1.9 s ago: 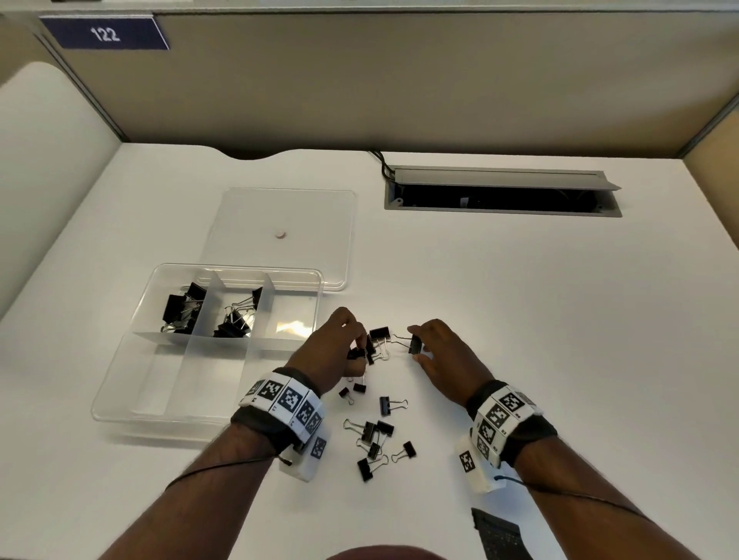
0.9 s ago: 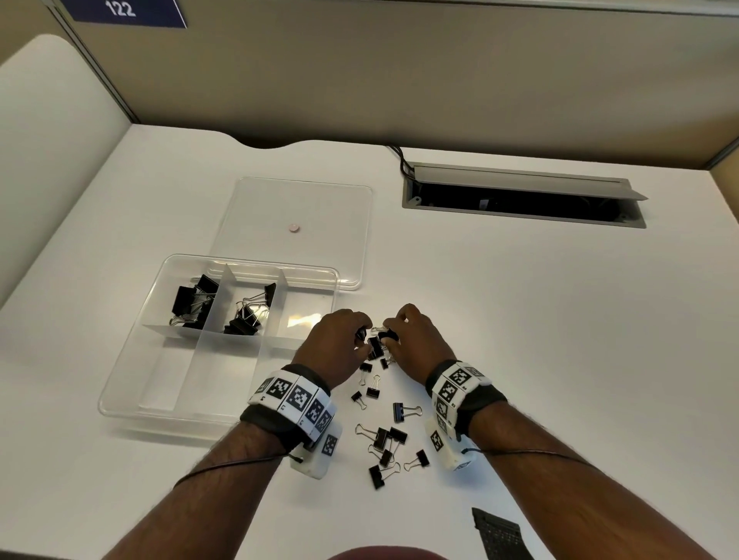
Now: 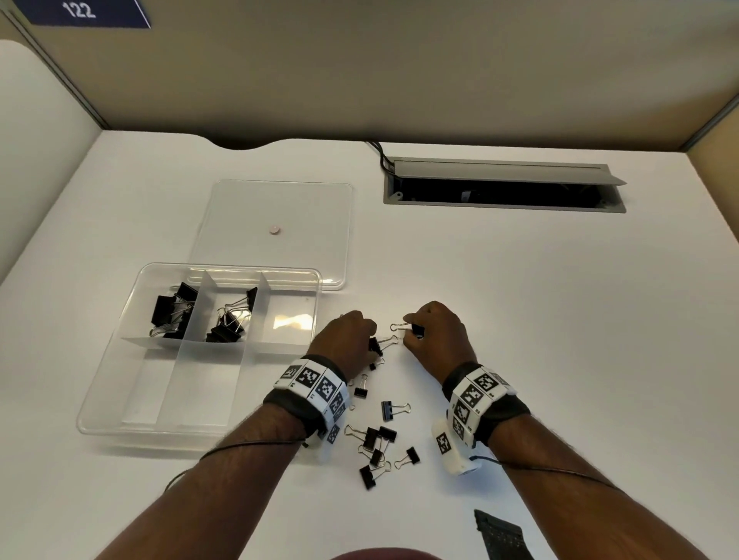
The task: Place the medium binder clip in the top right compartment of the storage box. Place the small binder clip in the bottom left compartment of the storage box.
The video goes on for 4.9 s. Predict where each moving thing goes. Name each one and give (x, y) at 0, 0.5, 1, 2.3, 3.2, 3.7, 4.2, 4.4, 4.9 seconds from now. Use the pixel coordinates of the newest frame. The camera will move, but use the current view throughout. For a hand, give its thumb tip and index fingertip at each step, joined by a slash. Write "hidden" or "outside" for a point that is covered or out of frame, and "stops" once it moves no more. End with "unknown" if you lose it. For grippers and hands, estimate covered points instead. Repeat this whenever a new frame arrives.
medium black binder clip: (416, 329) (432, 334) (394, 310) (305, 300) stops
medium black binder clip: (375, 345) (376, 343) (306, 308) (284, 331) stops
small black binder clip: (388, 434) (388, 434) (388, 434) (388, 434) (388, 434) (388, 434) (388, 430) (389, 427) (411, 416)
small black binder clip: (371, 438) (371, 438) (371, 438) (371, 438) (371, 438) (369, 437) (371, 429) (371, 424) (372, 414)
left hand: (376, 354)/(370, 334) (376, 355)/(368, 336) (308, 322)/(302, 306) (229, 331)/(243, 303) (348, 412)/(359, 391) (366, 443)/(374, 420) (373, 444)/(374, 425) (370, 436)/(371, 421) (370, 422)/(365, 409)
right hand: (408, 334)/(404, 324) (426, 338)/(421, 325) (379, 312)/(370, 300) (315, 340)/(310, 302) (403, 425)/(394, 410) (394, 446)/(382, 430) (394, 441)/(392, 427) (397, 434)/(398, 427) (415, 434)/(427, 432)

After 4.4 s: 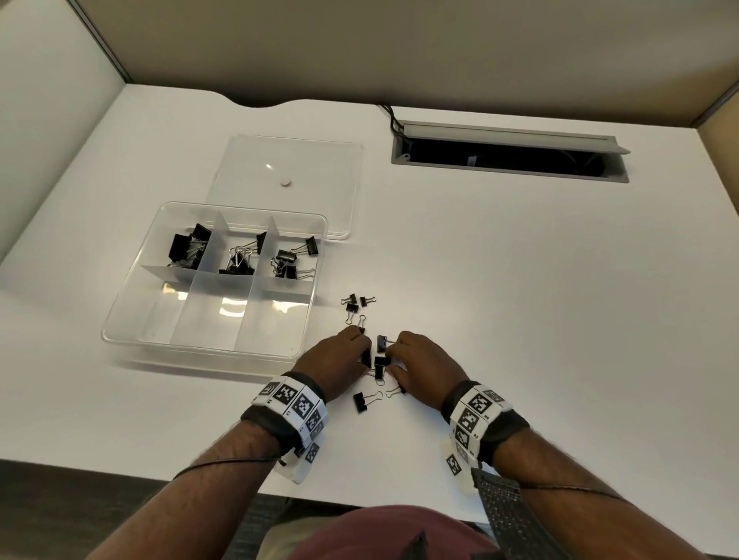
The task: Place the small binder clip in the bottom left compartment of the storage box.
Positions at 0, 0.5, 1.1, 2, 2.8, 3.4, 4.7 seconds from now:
small black binder clip: (381, 343) (381, 343) (381, 343) (381, 343) (381, 343) (377, 342) (162, 294)
small black binder clip: (360, 402) (360, 402) (360, 402) (361, 402) (358, 398) (330, 382) (160, 310)
small black binder clip: (382, 361) (403, 351) (432, 358) (444, 406) (442, 392) hidden hidden
small black binder clip: (366, 359) (367, 350) (370, 360) (351, 385) hidden hidden hidden
left hand: (364, 365)/(366, 354) (365, 354)/(362, 344) (374, 366)/(375, 344) (356, 398)/(360, 378) (358, 410)/(360, 392) (332, 394)/(334, 377) (147, 320)/(142, 289)
right hand: (390, 366)/(391, 361) (406, 365)/(417, 364) (432, 372)/(426, 350) (441, 399)/(433, 380) (445, 403)/(436, 388) (382, 352)/(381, 347) (165, 300)/(163, 300)

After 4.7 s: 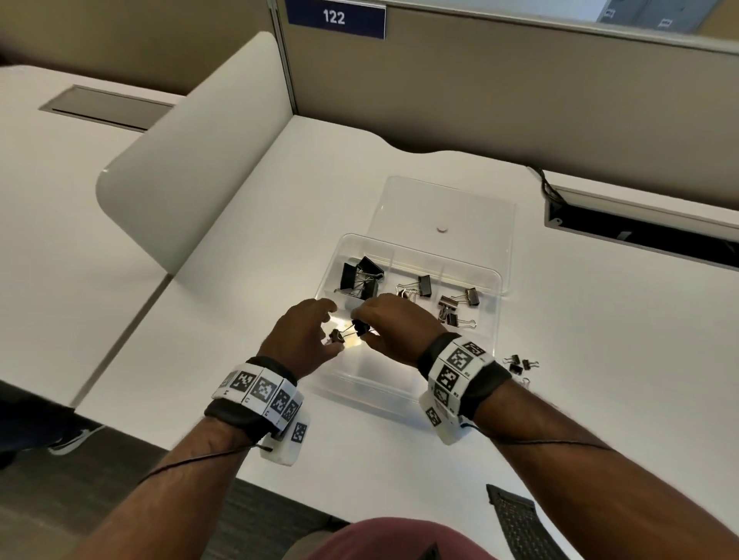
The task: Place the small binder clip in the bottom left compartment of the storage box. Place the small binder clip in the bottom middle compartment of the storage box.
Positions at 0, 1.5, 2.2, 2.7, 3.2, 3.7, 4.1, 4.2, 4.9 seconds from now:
small black binder clip: (557, 441) (557, 441) (580, 433) (597, 427) (607, 415) (543, 382) hidden hidden hidden
small black binder clip: (522, 394) (522, 394) (522, 394) (526, 393) (522, 404) (517, 416) (507, 429) (506, 427) (516, 432)
small black binder clip: (514, 369) (514, 369) (514, 369) (514, 369) (514, 369) (514, 369) (517, 372) (520, 376) (554, 422)
left hand: (341, 348)/(338, 317) (478, 370)/(482, 352) (535, 419)/(537, 395) (544, 400)/(522, 381) (546, 406)/(534, 397) (535, 420)/(524, 404) (523, 430)/(514, 416) (522, 429)/(513, 414) (534, 435)/(525, 421)
right hand: (367, 334)/(364, 333) (569, 416)/(561, 398) (578, 448)/(553, 445) (613, 435)/(597, 425) (621, 426)/(608, 411) (561, 392)/(539, 377) (538, 378)/(521, 370) (539, 381)/(525, 374) (578, 422)/(560, 415)

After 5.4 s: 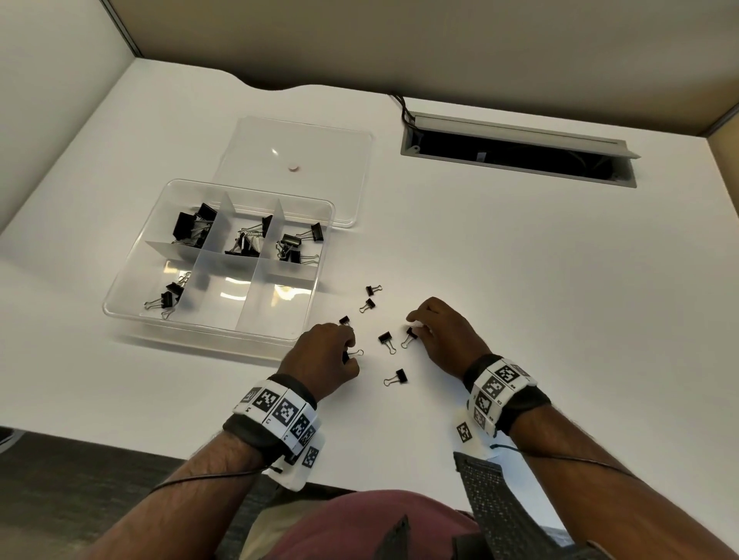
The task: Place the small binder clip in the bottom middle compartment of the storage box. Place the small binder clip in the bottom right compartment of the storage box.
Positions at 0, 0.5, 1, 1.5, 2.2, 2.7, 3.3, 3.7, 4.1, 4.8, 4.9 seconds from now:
small black binder clip: (401, 376) (401, 376) (401, 376) (401, 376) (406, 372) (402, 371) (260, 303) hidden hidden hidden hidden
small black binder clip: (411, 334) (411, 331) (382, 332) (387, 331) (450, 337) (452, 332) (345, 280) (246, 279) (201, 291) hidden hidden
small black binder clip: (385, 338) (385, 338) hidden hidden (458, 342) (459, 337) (357, 285) hidden hidden hidden hidden
left hand: (354, 356)/(352, 346) (352, 358)/(350, 346) (345, 360)/(343, 349) (358, 361)/(358, 348) (403, 377)/(408, 367) (396, 375)/(403, 367) (262, 314)/(266, 300) (218, 306)/(216, 285) (186, 298)/(190, 274) (260, 284)/(268, 261) (288, 288)/(297, 268)
right hand: (417, 330)/(407, 322) (419, 336)/(404, 323) (383, 340)/(380, 330) (391, 343)/(388, 340) (449, 348)/(443, 340) (452, 344)/(446, 334) (350, 291)/(340, 282) (256, 290)/(247, 287) (217, 295)/(208, 289) (345, 282)/(338, 267) (375, 290)/(367, 277)

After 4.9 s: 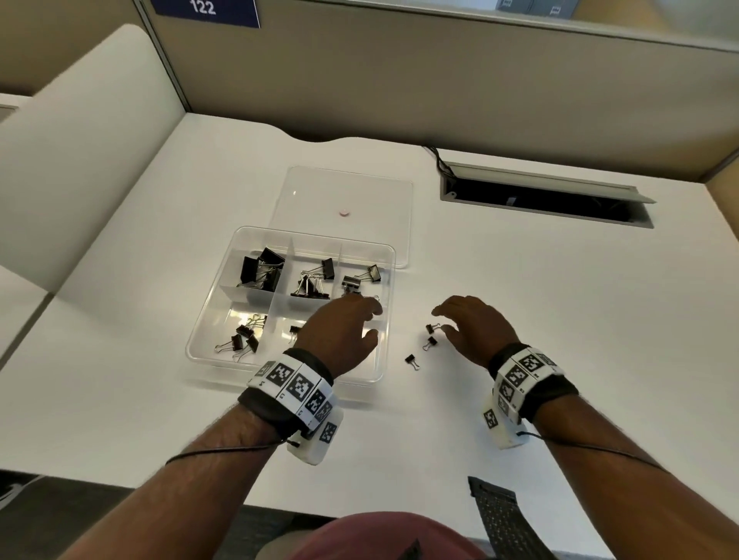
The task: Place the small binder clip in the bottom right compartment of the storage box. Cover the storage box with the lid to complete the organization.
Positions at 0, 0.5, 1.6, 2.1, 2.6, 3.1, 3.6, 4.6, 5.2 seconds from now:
clear plastic lid with red dot: (344, 212) (344, 212) (344, 212) (344, 212) (344, 212) (344, 212) (344, 212) (344, 211) (347, 186)
tiny black binder clip: (410, 359) (410, 359) (416, 362) (420, 363) (368, 344) (355, 352) stops
tiny black binder clip: (431, 341) (431, 343) (465, 334) (439, 329) (413, 323) (388, 316) (339, 338) stops
tiny black binder clip: (431, 328) (431, 328) (431, 328) (429, 329) (416, 333) (390, 335) (359, 337) stops
left hand: (377, 330)/(382, 311) (408, 355)/(418, 342) (404, 346)/(411, 353) (419, 367)/(411, 354) (370, 347)/(362, 339) (350, 314)/(342, 302) (311, 237)/(305, 229) (278, 195)/(265, 198) (278, 176)/(271, 180)
right hand: (446, 329)/(436, 317) (441, 348)/(432, 348) (478, 339)/(473, 336) (454, 332)/(452, 330) (442, 334)/(441, 338) (407, 317)/(406, 318) (381, 277)/(379, 275) (409, 226)/(420, 226) (417, 206)/(424, 208)

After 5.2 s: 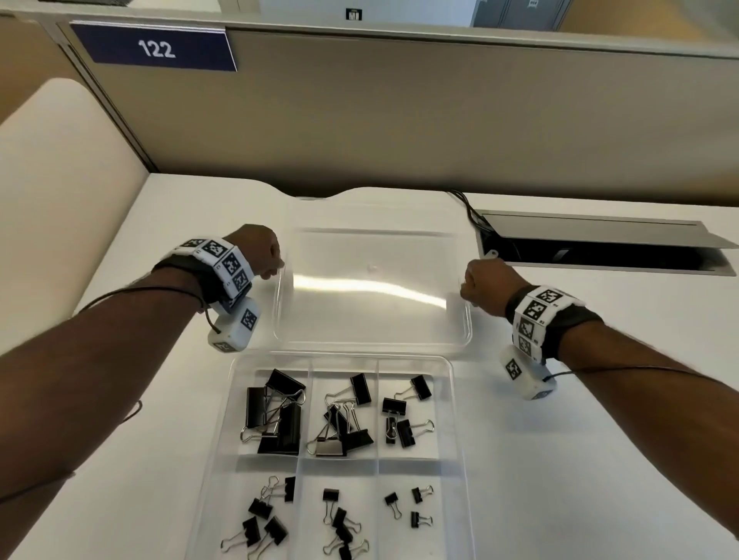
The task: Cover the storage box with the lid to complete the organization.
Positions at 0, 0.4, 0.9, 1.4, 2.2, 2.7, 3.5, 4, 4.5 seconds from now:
clear plastic lid with red dot: (372, 270) (376, 233) (348, 312) (335, 438) (339, 455) (338, 475) stops
left hand: (280, 264)/(271, 273) (254, 229)/(253, 222) (173, 305)/(193, 282) unknown
right hand: (464, 289)/(474, 292) (489, 261)/(488, 243) (495, 322)/(483, 309) (470, 431)/(452, 424) (448, 483)/(452, 447) outside/(451, 430) outside/(443, 421) outside/(442, 422) outside/(457, 432)

